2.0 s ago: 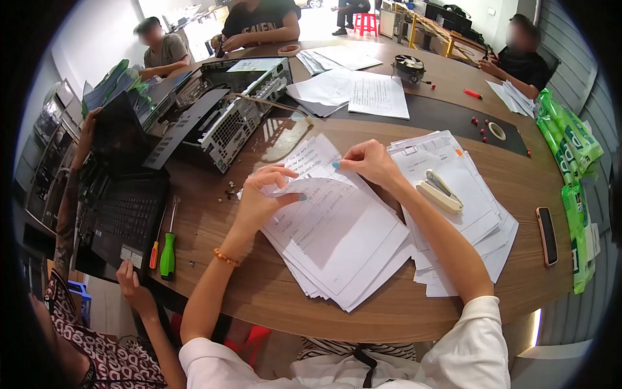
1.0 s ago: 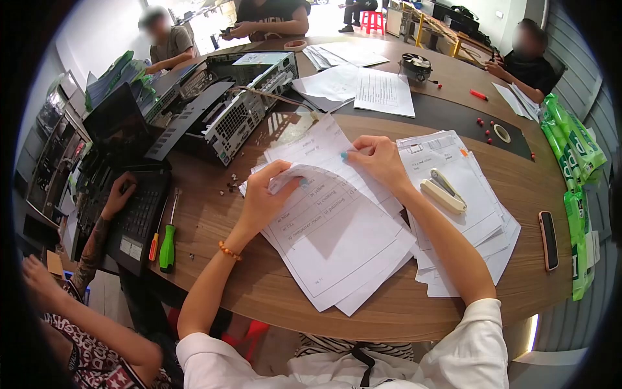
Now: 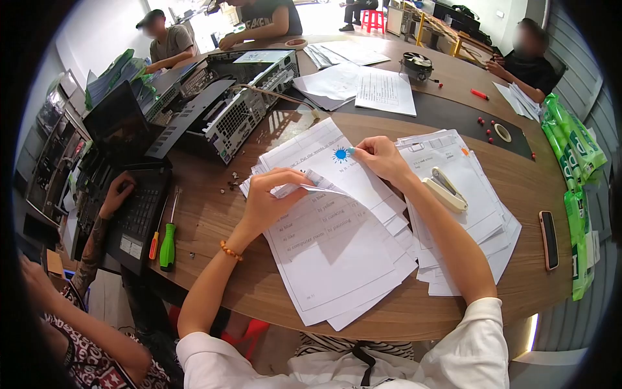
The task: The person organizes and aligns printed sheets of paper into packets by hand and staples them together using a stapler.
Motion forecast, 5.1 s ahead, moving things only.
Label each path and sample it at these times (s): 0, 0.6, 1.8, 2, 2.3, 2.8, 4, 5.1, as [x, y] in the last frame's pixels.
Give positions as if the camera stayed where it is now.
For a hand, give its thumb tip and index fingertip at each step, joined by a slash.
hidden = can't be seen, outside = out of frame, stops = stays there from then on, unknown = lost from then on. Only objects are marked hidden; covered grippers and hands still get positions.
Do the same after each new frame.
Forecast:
text worksheet packet: [328, 243] [330, 230] [314, 265] [313, 264] [316, 260] [322, 242] [335, 209] [357, 215]
left hand: [303, 193]/[310, 184] [299, 179]/[297, 165] [280, 210]/[286, 204] [276, 205]/[280, 199] [282, 201]/[281, 196] [289, 190]/[286, 176] [256, 144]/[240, 125] [295, 172]/[296, 142]
right hand: [354, 153]/[355, 155] [350, 152]/[343, 141] [320, 200]/[330, 174] [335, 179]/[341, 149] [348, 157]/[353, 145] [356, 132]/[355, 128] [342, 145]/[329, 134] [343, 141]/[341, 131]

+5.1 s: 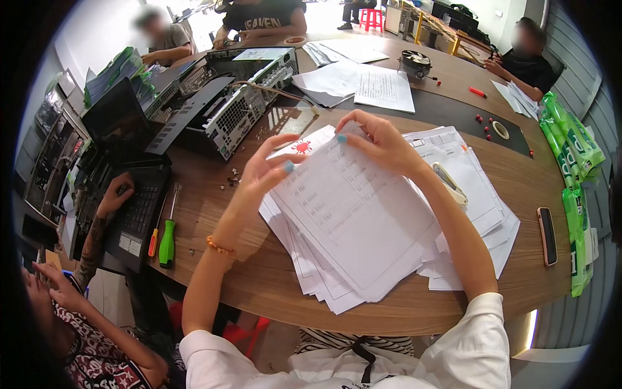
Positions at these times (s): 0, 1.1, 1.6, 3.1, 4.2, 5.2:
cream stapler: [451, 185] [407, 164] [354, 174] [357, 166] [472, 172] [459, 186]
text worksheet packet: [358, 209] [355, 238] [355, 242] [360, 236] [448, 180] [448, 180]
Colors worksheet packet with red and green splats: [303, 154] [303, 154] [303, 154] [303, 154] [303, 154] [336, 205]
left hand: [296, 166]/[297, 137] [313, 192]/[304, 192] [313, 194]/[314, 186] [323, 204]/[323, 197] [307, 176]/[312, 181] [301, 192]/[282, 157]
right hand: [344, 136]/[341, 126] [410, 178]/[407, 152] [365, 185]/[357, 165] [369, 177]/[361, 157] [472, 179]/[477, 172] [349, 161]/[351, 156]

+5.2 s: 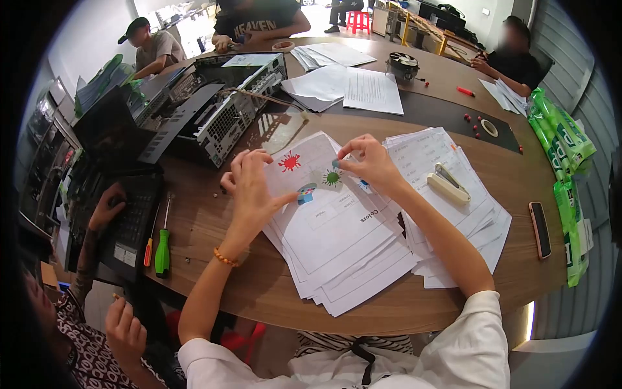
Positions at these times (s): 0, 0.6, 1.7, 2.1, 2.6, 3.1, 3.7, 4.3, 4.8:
Colors worksheet packet with red and green splats: [328, 209] [332, 234] [336, 225] [333, 233] [333, 231] [338, 223] [331, 256] [329, 255] [330, 251]
left hand: [293, 197]/[274, 164] [302, 196]/[289, 191] [298, 183]/[294, 172] [295, 182]/[294, 183] [293, 181]/[292, 181] [293, 175]/[294, 170] [297, 191]/[300, 179] [298, 194]/[302, 187] [298, 193]/[303, 184]
right hand: [339, 165]/[342, 160] [342, 160]/[349, 154] [336, 165]/[348, 154] [340, 162]/[346, 149] [347, 151]/[346, 150] [342, 144]/[340, 140] [342, 162]/[352, 152] [332, 179]/[341, 157] [330, 185]/[343, 150]

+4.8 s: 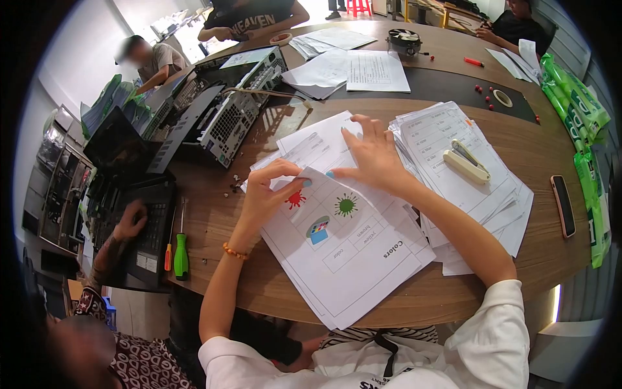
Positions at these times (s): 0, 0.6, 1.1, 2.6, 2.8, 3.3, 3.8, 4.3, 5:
cream stapler: [466, 163] [466, 163] [466, 163] [466, 163] [466, 163] [462, 159] [345, 168] [335, 178] [361, 154]
Colors worksheet packet with red and green splats: [338, 243] [339, 233] [344, 219] [331, 227] [336, 223] [344, 223] [348, 225] [353, 235] [346, 243]
left hand: [304, 185]/[308, 176] [294, 172]/[298, 164] [286, 165]/[286, 160] [285, 166]/[287, 135] [288, 169]/[290, 151] [296, 173]/[294, 165] [299, 176]/[300, 171] [310, 189]/[306, 175] [309, 183]/[306, 179]
right hand: [339, 173]/[349, 136] [335, 164]/[330, 160] [357, 137]/[366, 132] [320, 172]/[315, 163] [326, 165]/[318, 159] [456, 160]/[469, 140] [354, 179]/[341, 149] [345, 190]/[338, 165] [362, 172]/[361, 151]

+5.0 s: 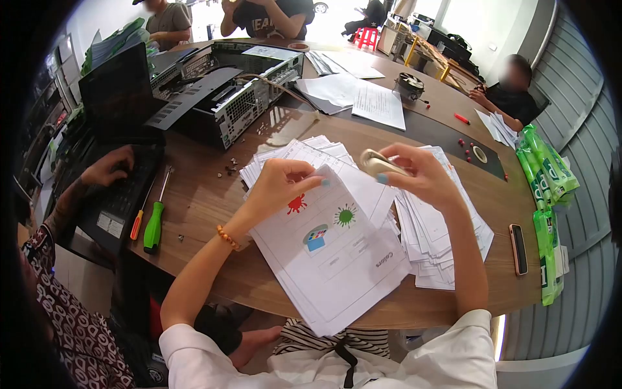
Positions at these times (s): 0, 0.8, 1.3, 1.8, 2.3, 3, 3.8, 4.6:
cream stapler: [385, 165] [455, 179] [451, 185] [447, 193] [442, 201] stops
Colors worksheet packet with red and green splats: [328, 248] [440, 192] stops
text worksheet packet: hidden [322, 201] [300, 199] [313, 249] [324, 244] [319, 250] [318, 251] [335, 244]
left hand: [320, 181]/[316, 178] [313, 170]/[315, 177] [303, 180]/[267, 135] [315, 182]/[319, 175] [316, 177]/[317, 173] [320, 181]/[320, 175] stops
right hand: [378, 181]/[375, 165] [450, 180]/[455, 182] [371, 174]/[380, 171] [367, 184]/[377, 179] [365, 163]/[368, 158] [342, 177]/[350, 157] [351, 170]/[356, 167] [344, 152]/[350, 155]

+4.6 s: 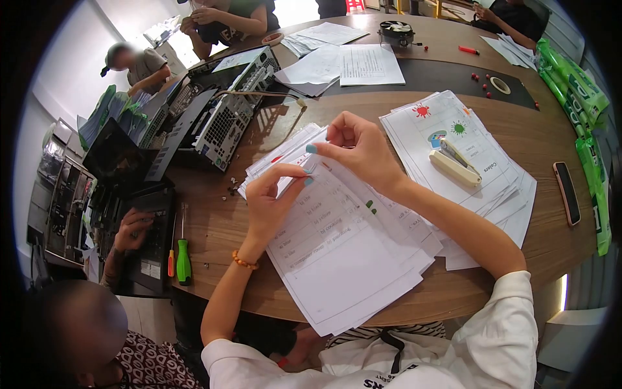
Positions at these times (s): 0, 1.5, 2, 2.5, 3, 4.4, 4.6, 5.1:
text worksheet packet: [335, 246] [313, 268] [331, 244] [333, 227] [324, 185] [349, 218] [342, 206] [320, 223]
left hand: [304, 181]/[305, 173] [254, 178]/[254, 176] [298, 182]/[301, 171] [285, 163]/[284, 144] [256, 151]/[254, 135] [301, 181]/[288, 172] [289, 172]/[285, 165] [271, 165]/[273, 166]
right hand: [314, 144]/[328, 143] [342, 181]/[338, 152] [334, 150]/[332, 145] [313, 185]/[323, 169] [331, 126]/[322, 129] [329, 170]/[324, 159] [331, 147]/[329, 154] [336, 151]/[337, 148]

